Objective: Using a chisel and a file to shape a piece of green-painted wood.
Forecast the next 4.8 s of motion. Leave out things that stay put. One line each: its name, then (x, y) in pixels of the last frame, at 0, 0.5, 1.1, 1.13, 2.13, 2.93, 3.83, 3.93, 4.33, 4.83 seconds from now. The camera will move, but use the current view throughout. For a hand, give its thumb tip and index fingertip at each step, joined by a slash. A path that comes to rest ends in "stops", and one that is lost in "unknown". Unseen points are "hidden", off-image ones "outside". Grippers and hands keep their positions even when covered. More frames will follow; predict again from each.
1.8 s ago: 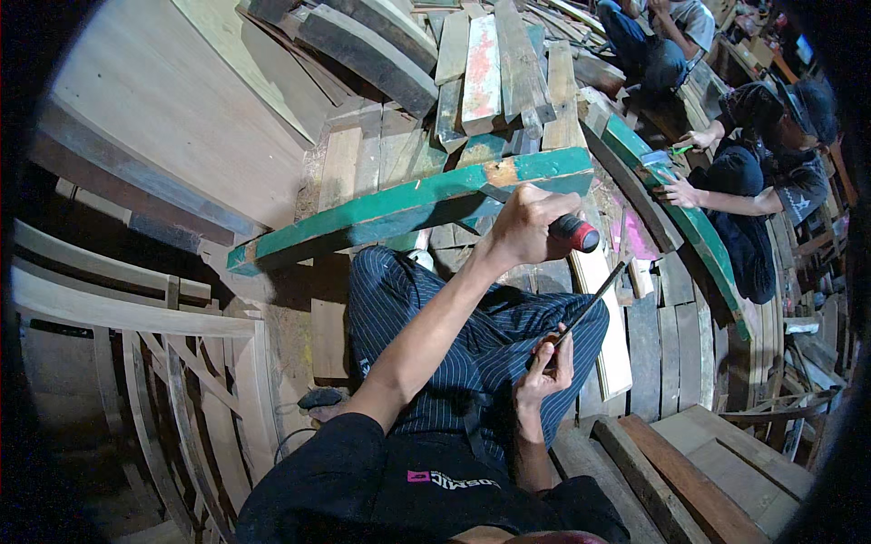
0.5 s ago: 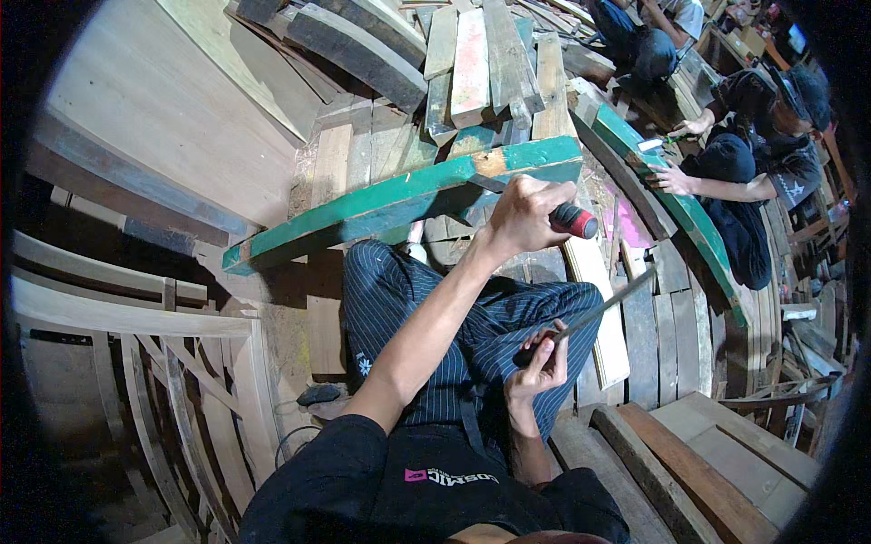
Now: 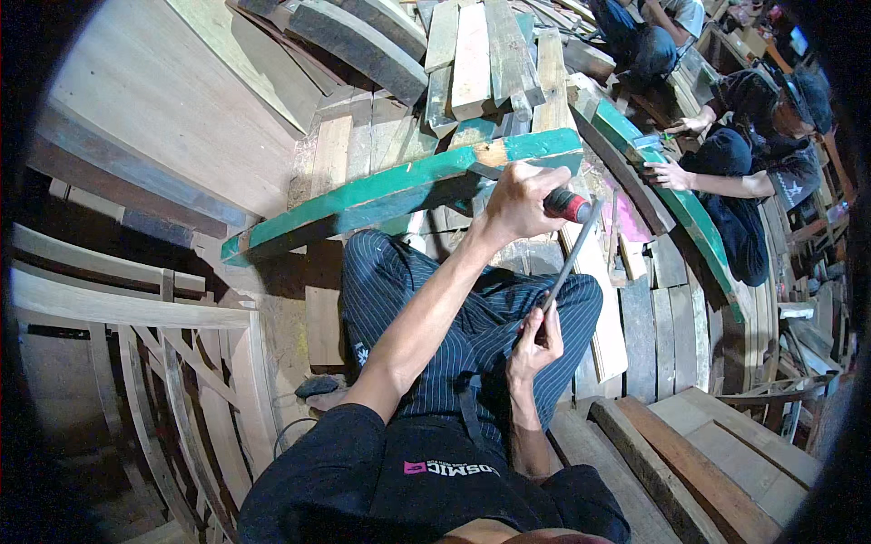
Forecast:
chisel with red and black handle: (557, 203) (562, 207) (578, 226) (578, 225) (571, 190) (572, 188) (534, 199) (531, 196) (528, 198) (567, 201)
long metal file: (561, 279) (568, 280) (603, 309) (606, 314) (602, 302) (624, 309) (598, 297) (593, 295) (603, 316) (610, 304)
left hand: (569, 215)/(562, 194) (567, 213)/(562, 195) (581, 225)/(574, 213) (582, 223)/(574, 212) (584, 202)/(576, 184) (583, 194)/(576, 179) (578, 203)/(543, 194) (576, 205)/(542, 192) (573, 200)/(542, 192) (588, 185)/(566, 189)
right hand: (539, 312)/(544, 301) (549, 311)/(552, 301) (567, 330)/(571, 313) (569, 332)/(573, 314) (567, 325)/(573, 305) (586, 328)/(588, 311) (565, 328)/(570, 311) (563, 328)/(569, 311) (570, 333)/(575, 315) (561, 321)/(574, 307)

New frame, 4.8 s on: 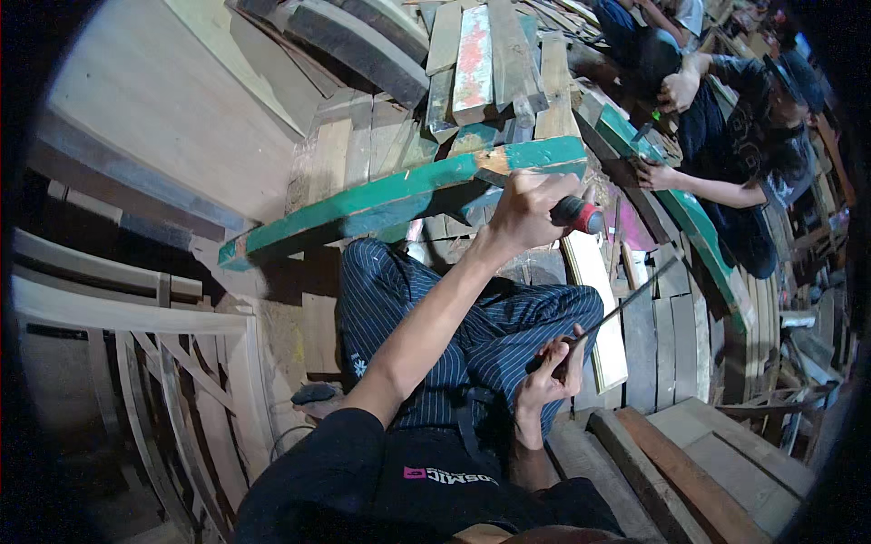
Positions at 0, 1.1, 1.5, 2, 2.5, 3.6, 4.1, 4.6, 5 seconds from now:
chisel with red and black handle: (566, 211) (583, 223) (585, 219) (563, 208) (564, 218) stops
long metal file: (610, 316) (590, 302) (571, 322) (575, 290) (584, 305) (589, 299) (584, 296) (580, 292) (598, 324)
left hand: (588, 194)/(565, 198) (583, 217)/(580, 210) (591, 217)/(589, 201) (577, 198)/(566, 195) (571, 214)/(569, 203) (582, 213)/(568, 210) (575, 220)/(576, 203) (582, 212)/(575, 204) (576, 215)/(570, 203)

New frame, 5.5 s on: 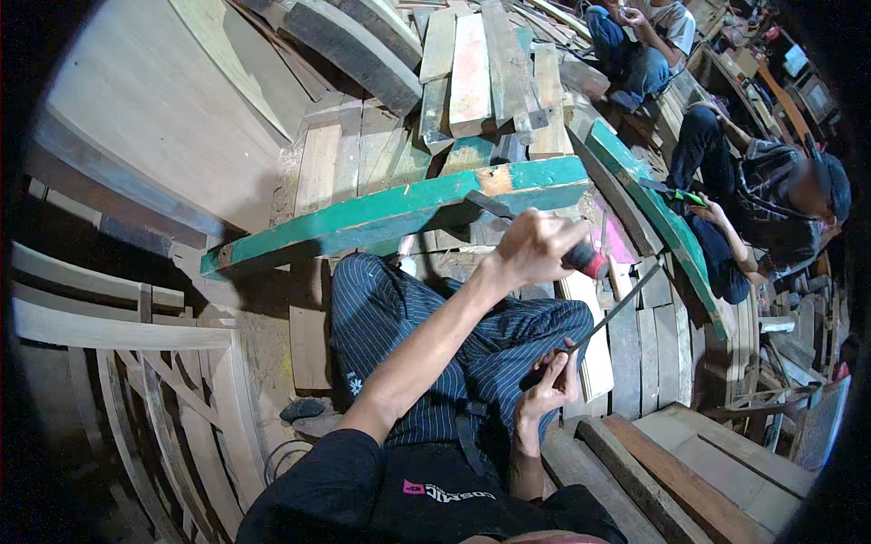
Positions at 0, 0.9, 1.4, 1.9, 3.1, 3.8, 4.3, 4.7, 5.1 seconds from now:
chisel with red and black handle: (576, 254) (589, 263) (591, 251) (592, 253) (547, 258) (553, 289) (547, 298) (562, 307) (561, 299)
long metal file: (599, 326) (598, 327) (582, 351) (592, 336) (606, 331) (615, 339) (618, 340) (607, 334) (604, 331)
left hand: (583, 255)/(580, 237) (587, 269)/(584, 246) (584, 251)/(584, 236) (582, 249)/(584, 237) (551, 269)/(549, 252) (561, 301)/(555, 284) (553, 291)/(548, 277) (565, 298)/(556, 286) (560, 291)/(559, 280)
right hand: (566, 355)/(563, 341) (564, 354)/(560, 339) (567, 359)/(570, 343) (563, 353)/(559, 342) (574, 356)/(572, 341) (586, 357)/(575, 349) (586, 361)/(584, 343) (576, 359)/(571, 344) (572, 358)/(570, 340)

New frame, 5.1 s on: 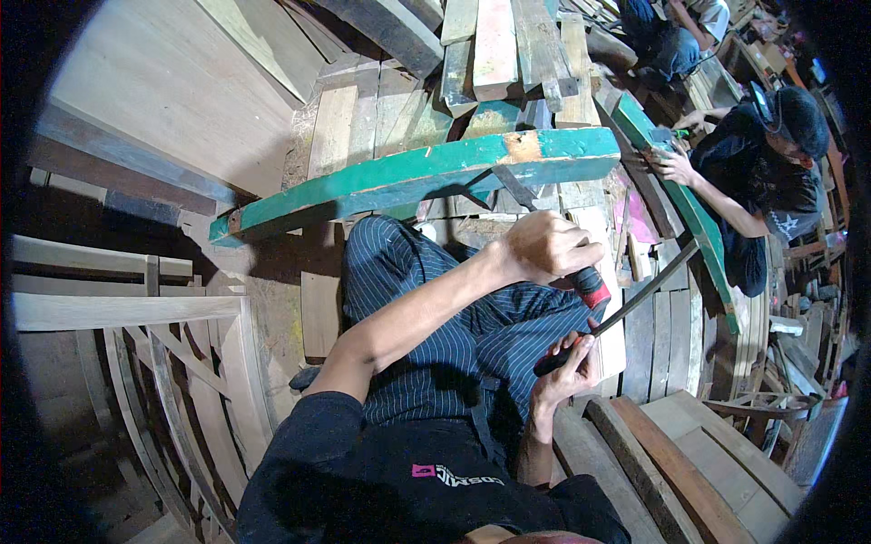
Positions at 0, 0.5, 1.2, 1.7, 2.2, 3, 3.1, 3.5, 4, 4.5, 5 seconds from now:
chisel with red and black handle: (582, 277) (587, 265) (618, 236) (614, 220) (618, 207) (588, 258) (585, 256) (584, 237) (587, 230) (579, 211) (581, 231)
long metal file: (622, 313) (613, 308) (619, 301) (582, 321) (612, 305) (618, 318) (614, 322) (611, 345) (580, 304) (582, 306) (592, 302)
left hand: (582, 268)/(581, 257) (588, 261)/(590, 242) (608, 233)/(620, 212) (611, 222)/(612, 206) (617, 211)/(617, 195) (597, 263)/(592, 241) (601, 263)/(592, 241) (596, 241)/(592, 226) (602, 233)/(595, 220) (588, 214)/(583, 204) (596, 242)/(587, 222)
right hand: (589, 338)/(587, 319) (579, 332)/(580, 316) (576, 330)/(574, 317) (577, 328)/(583, 315) (574, 330)/(580, 314) (582, 338)/(587, 322) (582, 339)/(585, 322) (577, 349)/(577, 331) (556, 329)/(566, 320) (561, 321)/(567, 313) (560, 325)/(566, 313)

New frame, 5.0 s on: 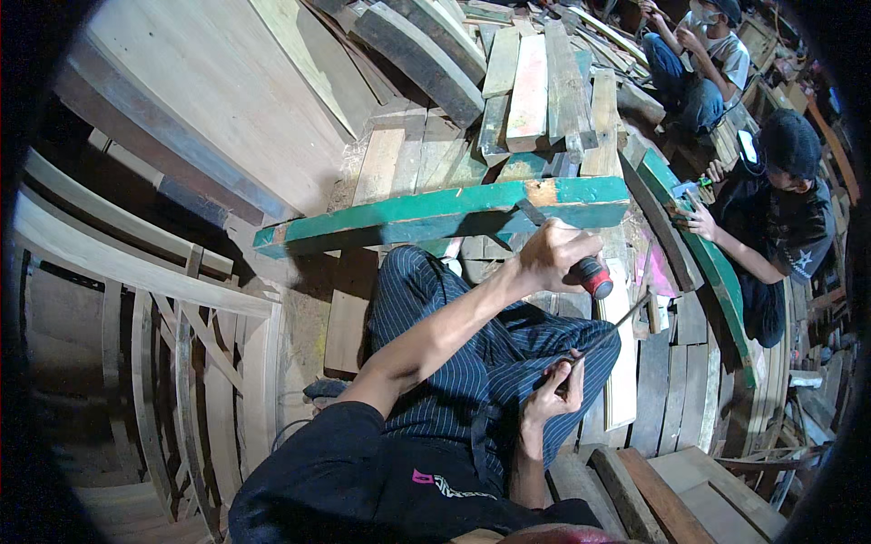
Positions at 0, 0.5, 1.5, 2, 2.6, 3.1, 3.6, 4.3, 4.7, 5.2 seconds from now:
chisel with red and black handle: (584, 267) (602, 261) (606, 256) (605, 257) (607, 256) (606, 257) (584, 284) (587, 280) stops
long metal file: (597, 341) (606, 352) (595, 353) (600, 334) (612, 349) (610, 340) (623, 337) (589, 339) stops
left hand: (598, 277)/(589, 258) (609, 262)/(602, 249) (609, 261)/(607, 248) (610, 257)/(606, 244) (606, 255)/(607, 244) (609, 258)/(607, 246) (597, 288)/(596, 269) (593, 277)/(597, 269) stops
right hand: (564, 361)/(572, 351) (571, 366)/(578, 354) (580, 360)/(582, 352) (583, 359)/(587, 348) (584, 363)/(588, 354) (588, 361)/(588, 355) (587, 362)/(584, 351) (579, 344)/(568, 340) stops

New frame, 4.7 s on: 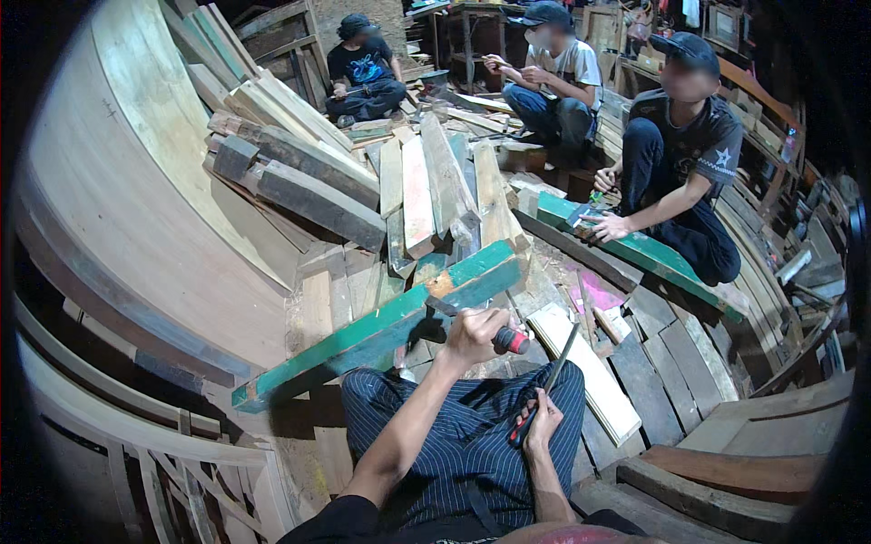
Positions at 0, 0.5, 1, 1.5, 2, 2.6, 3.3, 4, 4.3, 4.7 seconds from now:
chisel with red and black handle: (502, 337) (503, 335) (506, 337) (517, 336) (519, 315) (522, 313) (531, 321) (531, 329) (513, 316) (515, 292)
long metal file: (548, 385) (551, 383) (549, 383) (557, 381) (567, 359) (559, 365) (563, 395) (570, 378) (574, 381) (577, 381)
left hand: (510, 332)/(505, 324) (513, 330)/(505, 322) (512, 332)/(509, 323) (519, 331)/(512, 325) (524, 317)/(512, 306) (519, 307)/(512, 300) (520, 315)/(517, 306) (527, 328)/(517, 316) (515, 321)/(504, 304) (526, 297)/(507, 286)
right hand: (542, 390)/(533, 391) (541, 390)/(533, 390) (541, 390)/(532, 391) (547, 391)/(537, 390) (543, 398)/(559, 374) (538, 410)/(559, 386) (541, 409)/(557, 385) (540, 416)/(559, 392) (544, 416)/(564, 392) (547, 418)/(568, 393)

